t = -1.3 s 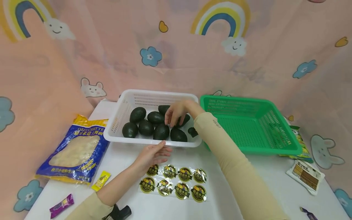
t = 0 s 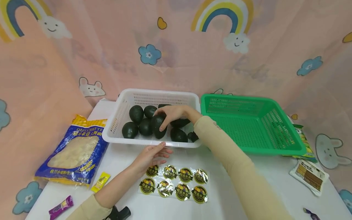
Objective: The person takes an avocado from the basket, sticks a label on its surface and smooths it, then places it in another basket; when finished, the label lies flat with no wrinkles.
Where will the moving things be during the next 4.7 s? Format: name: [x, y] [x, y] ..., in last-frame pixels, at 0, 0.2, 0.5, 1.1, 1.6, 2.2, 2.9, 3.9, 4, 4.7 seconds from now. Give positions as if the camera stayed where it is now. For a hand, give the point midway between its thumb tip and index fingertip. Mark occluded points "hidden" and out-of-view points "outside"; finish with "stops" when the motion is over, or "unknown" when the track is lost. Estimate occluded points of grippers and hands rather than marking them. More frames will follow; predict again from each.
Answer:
dark green avocado: [159, 125] [169, 110] [213, 133] [228, 170] [229, 169] [227, 169] [226, 173] hidden hidden [228, 176]
round gold and black label: [201, 177] [201, 177] [201, 177] [201, 177] [201, 177] [201, 177] [201, 177] [196, 174] [195, 173] [220, 169]
left hand: [169, 149] [170, 148] [170, 147] [170, 146] [170, 145] [170, 145] [170, 145] [188, 175] [187, 175] [216, 168]
right hand: [157, 123] [167, 113] [209, 135] [229, 172] [225, 171] [223, 170] [222, 174] [203, 172] [199, 173] [225, 165]

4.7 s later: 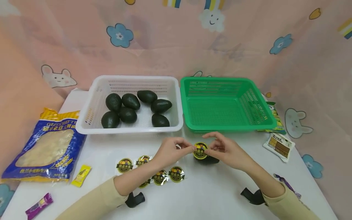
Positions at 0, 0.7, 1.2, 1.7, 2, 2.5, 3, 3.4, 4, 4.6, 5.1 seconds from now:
dark green avocado: [207, 157] [204, 155] [206, 120] [230, 106] stops
dark green avocado: [160, 121] [160, 121] [160, 121] [160, 121] [160, 121] [156, 123] [148, 120] [169, 118] [200, 156] stops
round gold and black label: [200, 151] [203, 155] [203, 119] [235, 103] stops
round gold and black label: [167, 163] [167, 163] [167, 163] [167, 163] [167, 163] [167, 163] [167, 163] [167, 163] [167, 163] [167, 163] [159, 164]
left hand: [196, 150] [204, 152] [205, 123] [184, 146] [158, 134] [158, 135] [157, 134] [158, 133] [157, 132] [154, 160] [156, 162]
right hand: [204, 146] [208, 152] [207, 134] [194, 144] [162, 112] [149, 123] [146, 125] [169, 123] [197, 157] [196, 157] [166, 162]

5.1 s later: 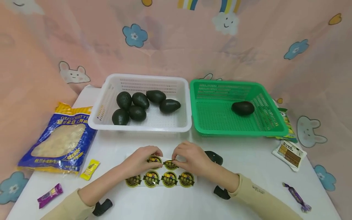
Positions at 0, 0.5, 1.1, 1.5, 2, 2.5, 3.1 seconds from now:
dark green avocado: [213, 159] [213, 159] [213, 159] [207, 156] [213, 116] [249, 123] [249, 123]
round gold and black label: [171, 164] [192, 159] [214, 159] [209, 156] [214, 116] [247, 119] [247, 119]
left hand: [163, 162] [187, 158] [207, 162] [206, 158] [211, 120] [188, 149] [161, 133]
right hand: [174, 162] [197, 156] [219, 157] [212, 155] [214, 136] [197, 144] [165, 101]

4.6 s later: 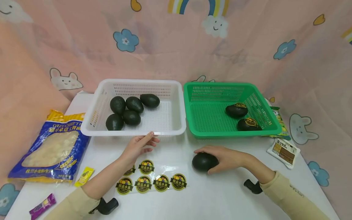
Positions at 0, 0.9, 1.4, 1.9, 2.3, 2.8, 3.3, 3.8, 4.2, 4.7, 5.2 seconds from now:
dark green avocado: [205, 162] [200, 159] [203, 157] [203, 157] [203, 157] [203, 157] [204, 158] [201, 160] [201, 159] [203, 119] [197, 107]
round gold and black label: [146, 167] [146, 167] [151, 169] [149, 175] [170, 162] [201, 156] [202, 159] [200, 161] [197, 159] [200, 116] [195, 107]
left hand: [156, 137] [146, 164] [149, 171] [147, 177] [163, 163] [196, 160] [201, 155] [199, 152] [201, 164] [203, 122] [185, 146]
right hand: [202, 164] [192, 157] [156, 168] [153, 171] [172, 157] [210, 157] [210, 155] [206, 155] [202, 148] [201, 137] [195, 144]

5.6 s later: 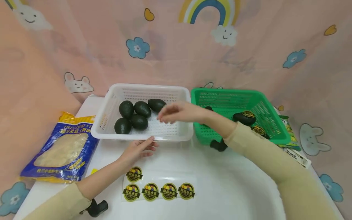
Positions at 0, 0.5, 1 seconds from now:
dark green avocado: [139, 122] [138, 121] [151, 117]
right hand: [162, 121] [134, 119] [150, 119]

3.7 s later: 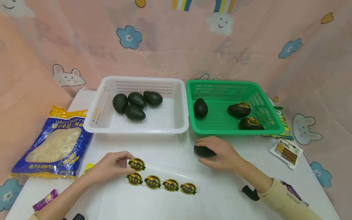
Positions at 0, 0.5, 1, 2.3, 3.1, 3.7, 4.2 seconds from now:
dark green avocado: [205, 150] [206, 147] [206, 147] [203, 140] [232, 108] stops
dark green avocado: [135, 112] [135, 112] [135, 112] [135, 112] [135, 112] [132, 113] [149, 113]
clear sticker backing sheet: [162, 177] [173, 178] [168, 179] stops
round gold and black label: [136, 164] [150, 163] [178, 164] [199, 140] [246, 108] stops
left hand: [135, 167] [145, 172] [171, 164] [201, 141] [155, 136] [152, 136] [152, 135]
right hand: [197, 154] [159, 163] [188, 164] [205, 138] [174, 123] [129, 114] [148, 113]

